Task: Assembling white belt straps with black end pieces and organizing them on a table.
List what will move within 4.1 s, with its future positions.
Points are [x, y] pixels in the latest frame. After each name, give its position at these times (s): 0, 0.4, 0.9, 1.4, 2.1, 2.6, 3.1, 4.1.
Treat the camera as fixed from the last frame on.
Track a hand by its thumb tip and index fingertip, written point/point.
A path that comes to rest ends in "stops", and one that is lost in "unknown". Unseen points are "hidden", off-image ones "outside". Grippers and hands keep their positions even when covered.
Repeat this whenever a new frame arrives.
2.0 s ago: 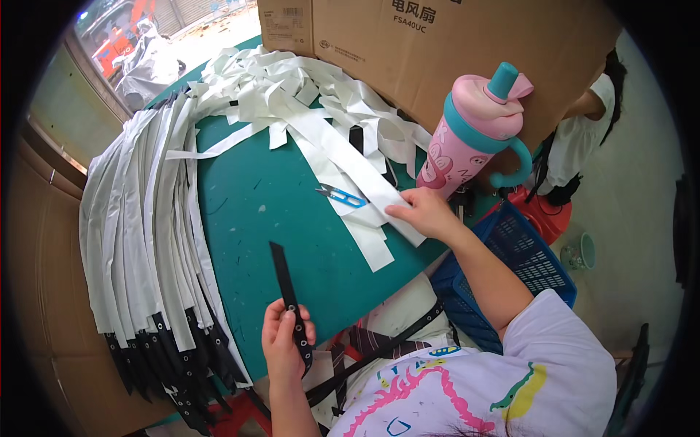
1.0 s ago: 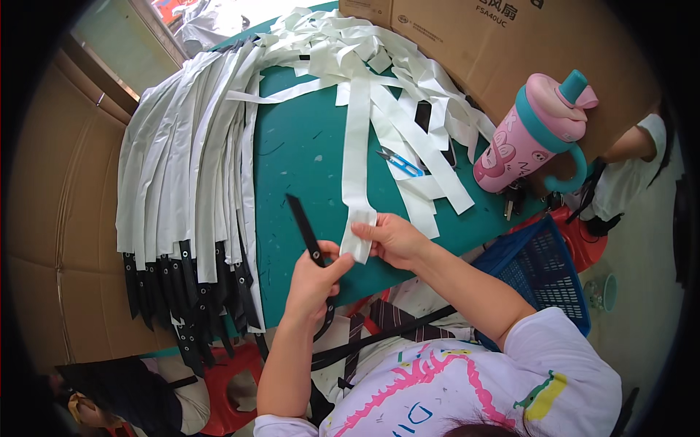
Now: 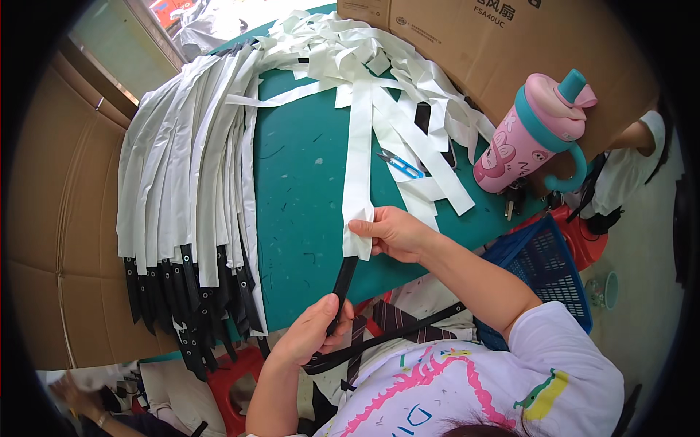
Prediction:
black eyelet strap: [340, 290] [339, 282] [325, 295] [293, 360] [255, 388] [252, 390] [267, 405] [285, 423]
white fabric sleeve: [359, 164] [360, 168] [350, 173] [318, 213] [248, 277] [246, 281] [254, 279] [298, 282]
left hand: [332, 292]/[348, 315] [334, 293]/[340, 314] [330, 294]/[332, 287] [294, 374]/[301, 370] [259, 395]/[269, 398] [255, 398]/[267, 406] [267, 412]/[278, 413] outside
right hand: [350, 220]/[345, 226] [347, 228]/[347, 236] [323, 255]/[323, 258] [284, 323]/[285, 320] [241, 365]/[246, 361] [239, 352]/[242, 349] [256, 385]/[258, 379] [276, 398]/[277, 387]

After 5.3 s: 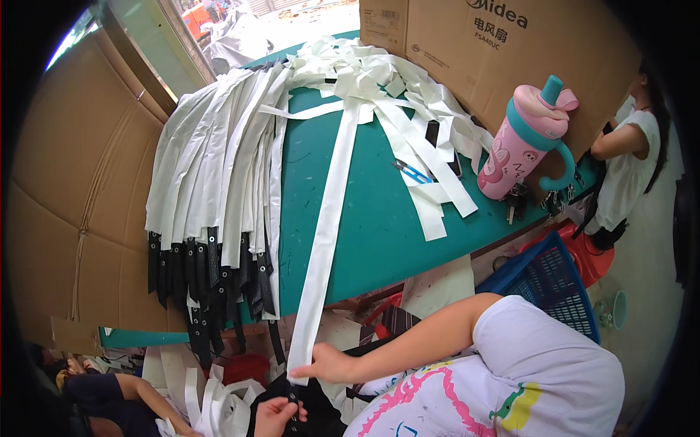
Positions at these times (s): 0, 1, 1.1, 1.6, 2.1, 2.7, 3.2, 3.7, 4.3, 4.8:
white fabric sleeve: [330, 219] [151, 130] [140, 122] [200, 124] hidden hidden hidden hidden hidden hidden
black eyelet strap: hidden hidden hidden hidden [453, 278] [388, 206] [398, 212] [382, 227] stops
white fabric sleeve: [430, 156] [430, 156] [430, 156] [430, 156] [430, 156] [430, 156] [426, 154] [387, 173] stops
left hand: [293, 406]/[298, 404] [112, 272]/[120, 279] [108, 218]/[117, 228] [221, 211]/[215, 197] [438, 263]/[439, 264] [377, 176]/[386, 173] [395, 190]/[401, 189] [401, 204]/[403, 211] [380, 213]/[386, 231] [384, 212]/[390, 229]
right hand: [291, 373]/[291, 367] [204, 10]/[215, 17] [183, 20]/[202, 24] [432, 271]/[427, 264] [471, 283]/[467, 274] [455, 157]/[461, 154] [463, 171]/[470, 168] [411, 189]/[412, 199] [392, 186]/[389, 192] [385, 187]/[381, 193]

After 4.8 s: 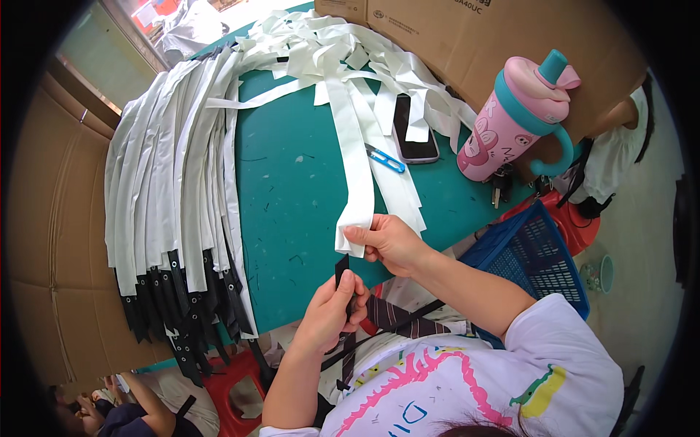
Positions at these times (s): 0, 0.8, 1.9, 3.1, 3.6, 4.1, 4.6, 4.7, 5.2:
black eyelet strap: [346, 290] [359, 194] [210, 285] [186, 344] [175, 338] [188, 325] [224, 353] [228, 356] [256, 336]
white fabric sleeve: [353, 158] [367, 104] [327, 115] [270, 184] [254, 178] [276, 178] [297, 179] [300, 172] [317, 187]
left hand: [347, 269]/[359, 289] [362, 219]/[359, 216] [204, 313]/[225, 315] [182, 343]/[197, 344] [178, 357]/[189, 362] [189, 332]/[202, 344] [224, 352]/[238, 356] [230, 342]/[243, 344] [251, 350]/[257, 357]
right hand: [346, 228]/[342, 234] [362, 144]/[354, 148] [199, 238]/[215, 240] [177, 331]/[187, 329] [167, 307]/[174, 303] [180, 304]/[189, 304] [216, 328]/[221, 326] [218, 331]/[223, 331] [255, 309]/[258, 305]

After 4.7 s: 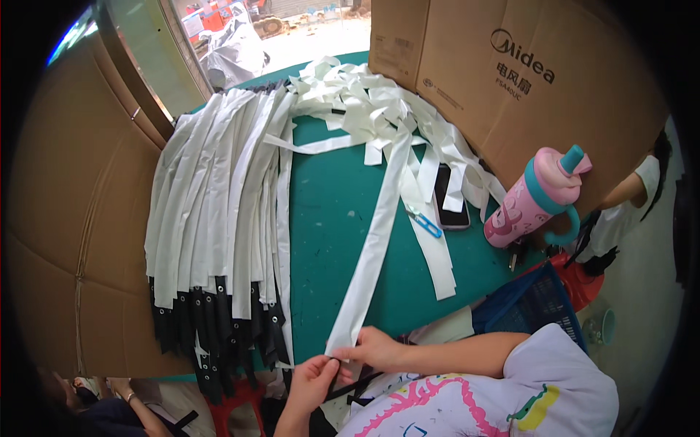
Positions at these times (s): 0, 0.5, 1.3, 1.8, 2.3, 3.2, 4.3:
black eyelet strap: [334, 371] [343, 359] [317, 416] [321, 431] [324, 434] hidden hidden
white fabric sleeve: [378, 235] [385, 254] [364, 271] [371, 272] [372, 272] [132, 198] hidden
left hand: [335, 361]/[344, 363] [337, 370]/[340, 375] [316, 417]/[321, 424] [321, 420]/[326, 418] [303, 424]/[303, 411] [118, 339]/[126, 342] [483, 316]/[493, 341]
right hand: [334, 352]/[332, 352] [350, 337]/[347, 334] [319, 408]/[318, 399] [324, 427]/[311, 415] [327, 427]/[310, 397] [209, 28]/[223, 34] [462, 396]/[456, 387]

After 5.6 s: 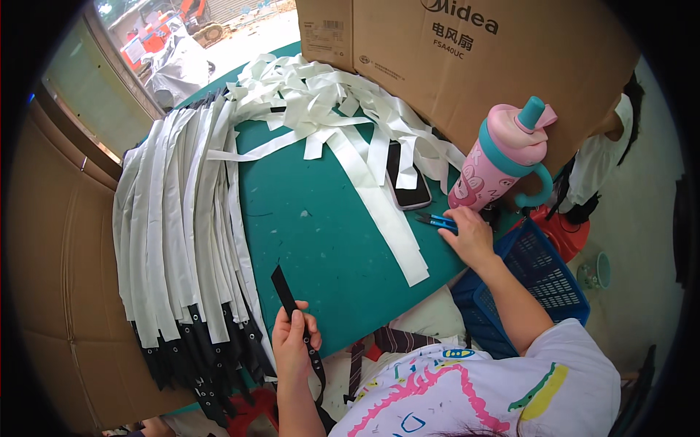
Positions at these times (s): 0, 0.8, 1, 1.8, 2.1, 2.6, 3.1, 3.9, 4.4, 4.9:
black eyelet strap: [301, 326] [365, 273] [376, 264] [340, 288] [335, 292] [329, 296] [329, 320] [315, 355] [304, 376] [296, 406]
white fabric sleeve: [375, 200] [375, 200] [382, 192] [335, 207] [343, 217] [340, 217] [333, 208] [326, 229] [309, 245] [308, 258]
left hand: [295, 310]/[304, 305] [381, 257]/[381, 263] [393, 249]/[392, 256] [357, 267]/[355, 276] [355, 277]/[350, 283] [345, 274]/[340, 290] [321, 302]/[342, 325] [316, 370]/[326, 369] [304, 401]/[310, 396] [302, 432]/[307, 429]
right hand: [443, 231]/[450, 217] [405, 249]/[412, 226] [413, 238]/[419, 228] [373, 256]/[361, 256] [367, 259]/[364, 271] [347, 265]/[346, 272] [329, 251]/[325, 260] [307, 299]/[308, 300] [297, 339]/[300, 339] [286, 376]/[288, 376]

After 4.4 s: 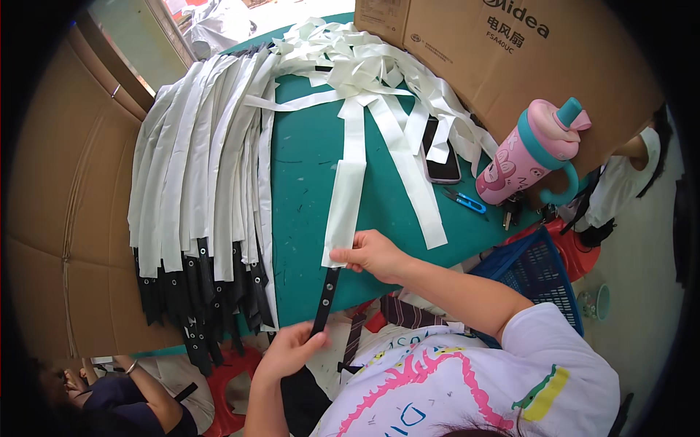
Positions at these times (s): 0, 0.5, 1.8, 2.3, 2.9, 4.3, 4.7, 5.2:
black eyelet strap: [326, 300] [306, 338] [303, 385] [308, 412] outside outside hidden hidden
white fabric sleeve: [349, 180] [341, 198] [329, 230] [330, 247] [349, 264] [120, 104] [170, 146] [170, 146]
bunch of loose white strips: [332, 95] [332, 95] [332, 95] [332, 95] [332, 95] [332, 95] [340, 98] [365, 72]
left hand: [318, 333]/[324, 330] [304, 373]/[309, 371] [310, 393]/[314, 393] [306, 410]/[313, 407] outside/[338, 434] [92, 199]/[100, 203] [134, 185]/[120, 173] [251, 107]/[247, 97]
right hand: [330, 253]/[331, 257] [306, 297]/[306, 300] [303, 365]/[303, 362] [301, 408]/[299, 399] outside/[316, 420] [187, 15]/[205, 14] [322, 65]/[324, 63] [343, 18]/[344, 20]

